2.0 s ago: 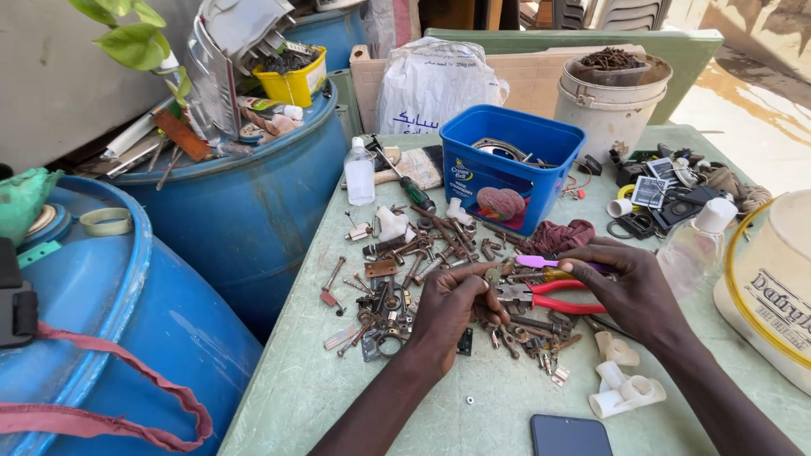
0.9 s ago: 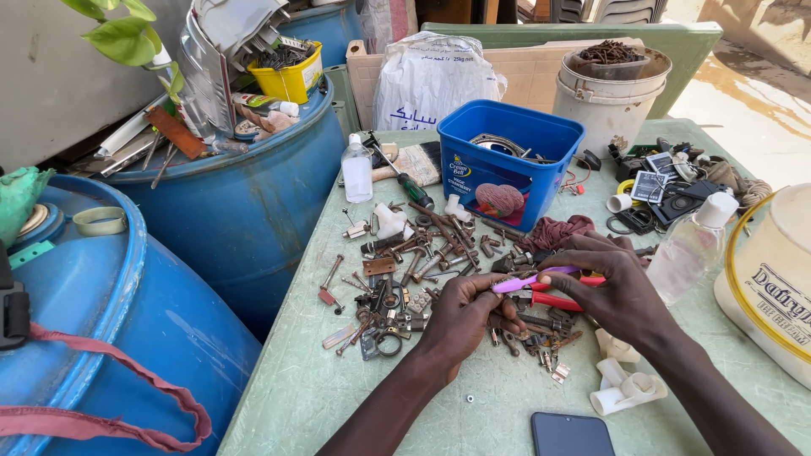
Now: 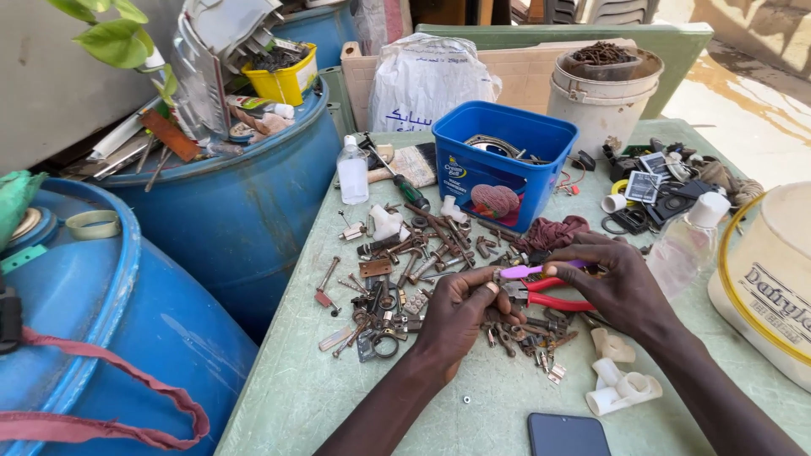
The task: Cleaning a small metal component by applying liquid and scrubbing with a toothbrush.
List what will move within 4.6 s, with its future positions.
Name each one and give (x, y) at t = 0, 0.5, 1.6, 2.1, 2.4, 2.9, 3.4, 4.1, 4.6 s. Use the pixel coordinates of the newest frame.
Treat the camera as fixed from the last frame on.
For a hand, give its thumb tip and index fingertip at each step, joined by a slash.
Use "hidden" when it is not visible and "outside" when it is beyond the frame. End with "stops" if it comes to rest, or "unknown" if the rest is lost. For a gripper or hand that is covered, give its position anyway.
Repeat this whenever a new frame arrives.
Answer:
purple toothbrush: (545, 269) (542, 267) (549, 265) (548, 269) (552, 242) (536, 263) (546, 253) stops
small tarnished key: (497, 277) (492, 271) (494, 268) (498, 269) (495, 279) (516, 288) (527, 297) (517, 286) (521, 293)
left hand: (498, 285)/(513, 269) (494, 280)/(514, 263) (493, 274)/(505, 269) (497, 270)/(511, 280) (494, 286)/(508, 256) (512, 291)/(528, 265) (528, 302)/(547, 311) (512, 276)/(535, 315) (528, 297)/(537, 303)
right hand: (542, 270)/(537, 264) (539, 277)/(537, 269) (550, 269)/(543, 261) (550, 270)/(541, 266) (553, 257)/(539, 272) (522, 289)/(523, 297) (528, 283)/(530, 295) stops

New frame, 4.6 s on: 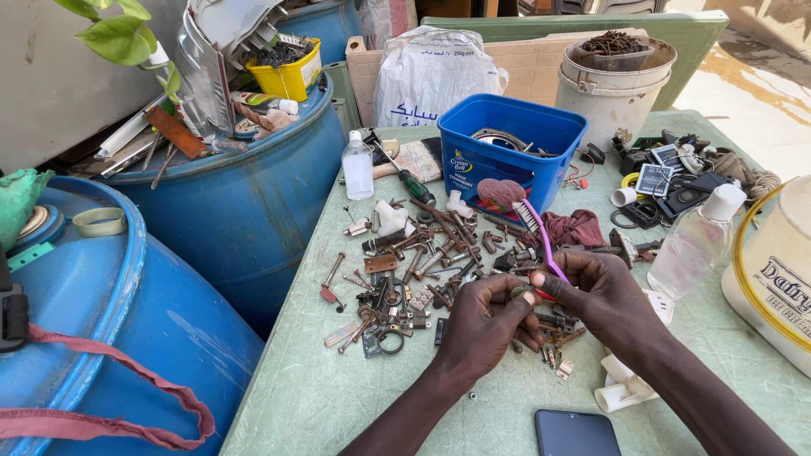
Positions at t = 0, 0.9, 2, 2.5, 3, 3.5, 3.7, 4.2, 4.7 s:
purple toothbrush: (547, 247) (548, 241) (530, 275) (535, 265) (540, 268) (537, 269) (537, 272) (530, 280) (532, 290)
small tarnished key: (526, 290) (524, 283) (500, 278) (494, 265) (486, 267) (492, 270) (488, 274) (489, 282) (494, 295)
left hand: (533, 294)/(542, 300) (520, 284)/(543, 297) (502, 276)/(521, 275) (496, 275)/(514, 252) (492, 278)/(508, 254) (498, 280)/(516, 258) (492, 281)/(510, 268) (496, 294)/(517, 283) (499, 299)/(517, 279)
right hand: (530, 278)/(531, 293) (532, 276)/(528, 281) (539, 272)/(540, 283) (542, 275)/(541, 281) (550, 280)/(547, 283) (541, 276)/(541, 283) (548, 275)/(544, 283) (542, 280)/(546, 295) (542, 290)/(539, 293)

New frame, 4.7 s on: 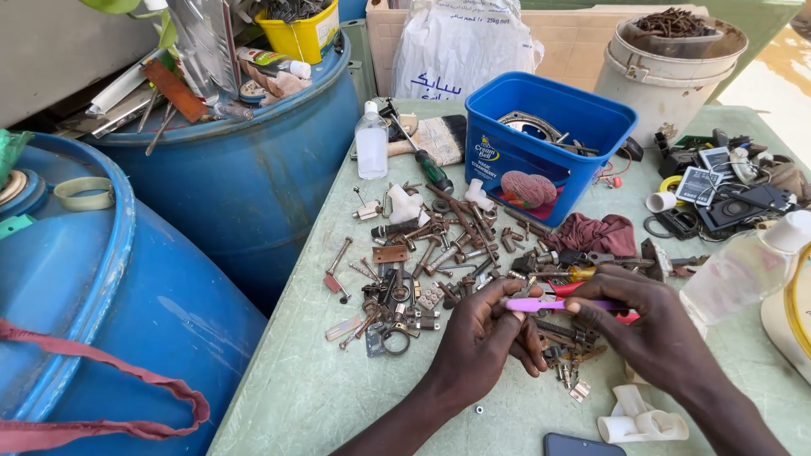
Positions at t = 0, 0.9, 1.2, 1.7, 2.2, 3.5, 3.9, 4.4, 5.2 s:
purple toothbrush: (558, 304) (567, 296) (565, 298) (584, 294) (590, 265) (578, 281) (587, 283) (626, 305) (626, 305)
small tarnished key: (517, 308) (523, 305) (520, 303) (526, 303) (515, 281) (527, 291) (510, 286) (569, 296) (565, 303)
brass cylinder lock with black plate: (461, 335) (461, 335) (461, 335) (461, 335) (461, 335) (461, 335) (461, 335) (480, 326) (518, 309)
left hand: (523, 313)/(543, 292) (531, 305)/(555, 283) (534, 302)/(552, 285) (528, 304)/(543, 279) (516, 291)/(538, 283) (506, 295)/(533, 285) (502, 276)/(511, 246) (515, 316)/(520, 271) (516, 306)/(524, 294)
right hand: (570, 306)/(564, 307) (576, 310)/(564, 299) (579, 310)/(570, 305) (594, 297)/(586, 283) (604, 275)/(597, 271) (589, 286)/(589, 277) (589, 282)/(588, 254) (575, 295)/(560, 305) (576, 305)/(552, 293)

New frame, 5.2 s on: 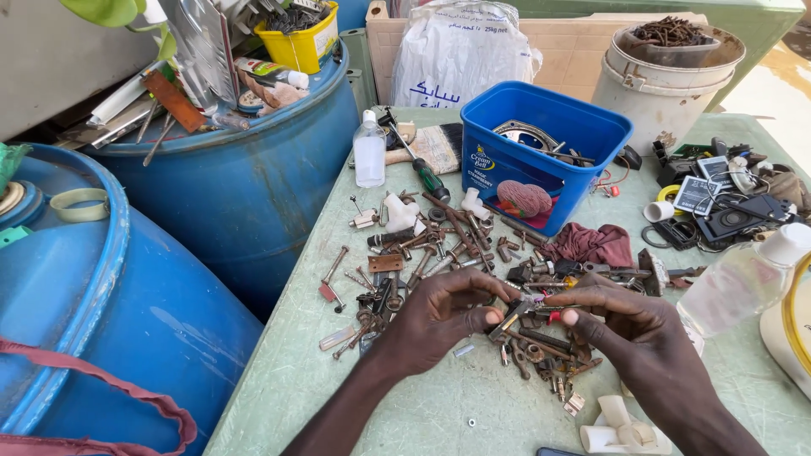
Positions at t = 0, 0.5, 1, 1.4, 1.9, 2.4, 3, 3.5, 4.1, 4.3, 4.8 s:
small tarnished key: (553, 312) (549, 303) (544, 319) (544, 319) (536, 325) (541, 325) (549, 314) (551, 315) stops
brass cylinder lock with black plate: (504, 318) (504, 300) (510, 318) (510, 320) (507, 322) (517, 324) (524, 310) (526, 310) (527, 309) (528, 313) (532, 315)
left hand: (501, 315)/(510, 303) (516, 323)/(514, 289) (524, 330)/(532, 309) (521, 334)/(528, 319) (517, 334)/(528, 319) (532, 341)/(539, 298) (535, 327)/(534, 290) (537, 327)/(531, 316) (533, 327)/(531, 277) (537, 329)/(528, 278) (535, 330)/(536, 283)
right hand: (563, 314)/(540, 302) (563, 314)/(557, 288) (560, 326)/(555, 316) (560, 331)/(557, 329) (551, 337)/(550, 334) (548, 336)/(544, 328) (550, 323)/(552, 327) (562, 325)/(549, 313) (543, 316)/(551, 346) (556, 328)/(546, 324) (546, 323)/(544, 326)

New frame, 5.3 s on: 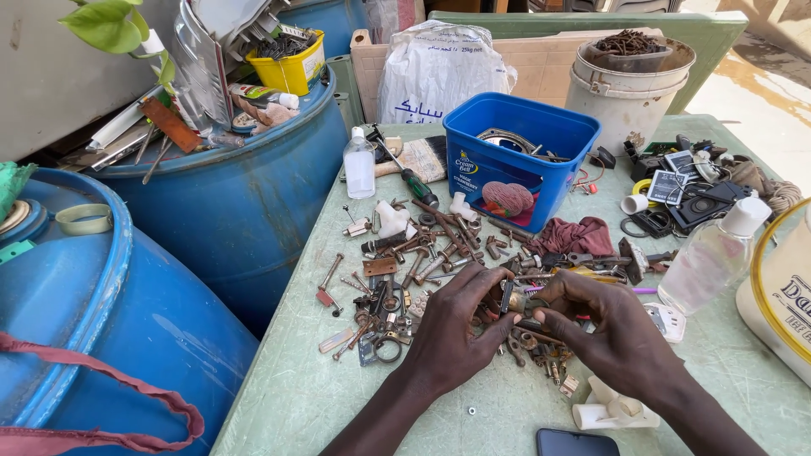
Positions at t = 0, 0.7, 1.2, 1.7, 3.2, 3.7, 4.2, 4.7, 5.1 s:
small tarnished key: (535, 305) (528, 298) (523, 293) (522, 303) (526, 303) (526, 300) (524, 301) (532, 309) (532, 315)
brass cylinder lock with black plate: (512, 299) (515, 294) (502, 288) (498, 291) (501, 294) (503, 294) (501, 294) (510, 302) (510, 305)
left hand: (516, 314)/(510, 270) (518, 305)/(523, 262) (497, 305)/(509, 259) (507, 309)/(515, 263) (509, 311)/(509, 274) (511, 311)/(513, 273) (508, 311)/(511, 272) (513, 316)/(522, 276) (511, 317)/(523, 270)
right hand: (531, 313)/(535, 321) (548, 306)/(541, 303) (527, 318)/(520, 298) (523, 325)/(521, 296) (522, 315)/(524, 303) (542, 296)/(520, 307) (521, 322)/(527, 308) (524, 320)/(532, 329) (524, 324)/(539, 329)

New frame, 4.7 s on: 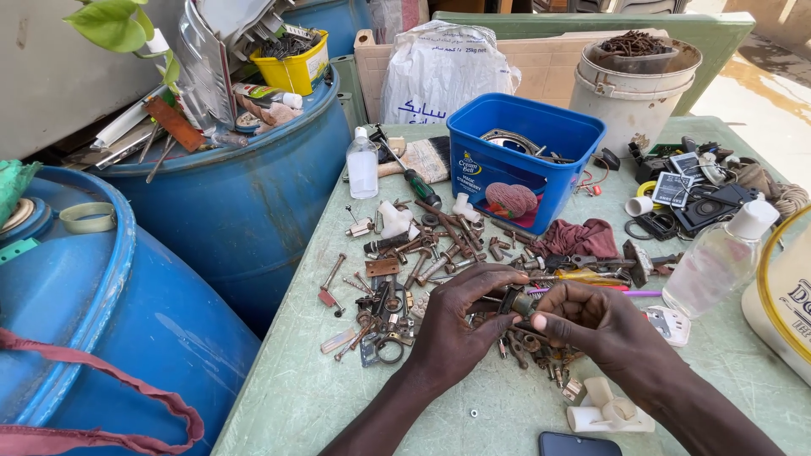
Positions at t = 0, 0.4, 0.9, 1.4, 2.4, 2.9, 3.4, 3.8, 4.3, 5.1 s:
left hand: (519, 316)/(527, 276) (516, 317)/(529, 270) (515, 311)/(522, 267) (515, 314)/(519, 273) (522, 316)/(524, 275) (526, 319)/(527, 277) (522, 315)/(523, 282) (514, 309)/(511, 276) stops
right hand: (529, 320)/(537, 329) (530, 324)/(545, 330) (529, 329)/(535, 309) (533, 327)/(533, 311) (527, 321)/(533, 327) (530, 318)/(529, 339) (539, 300)/(561, 357) (530, 330)/(530, 293) (532, 325)/(533, 298) (539, 311)/(546, 333)

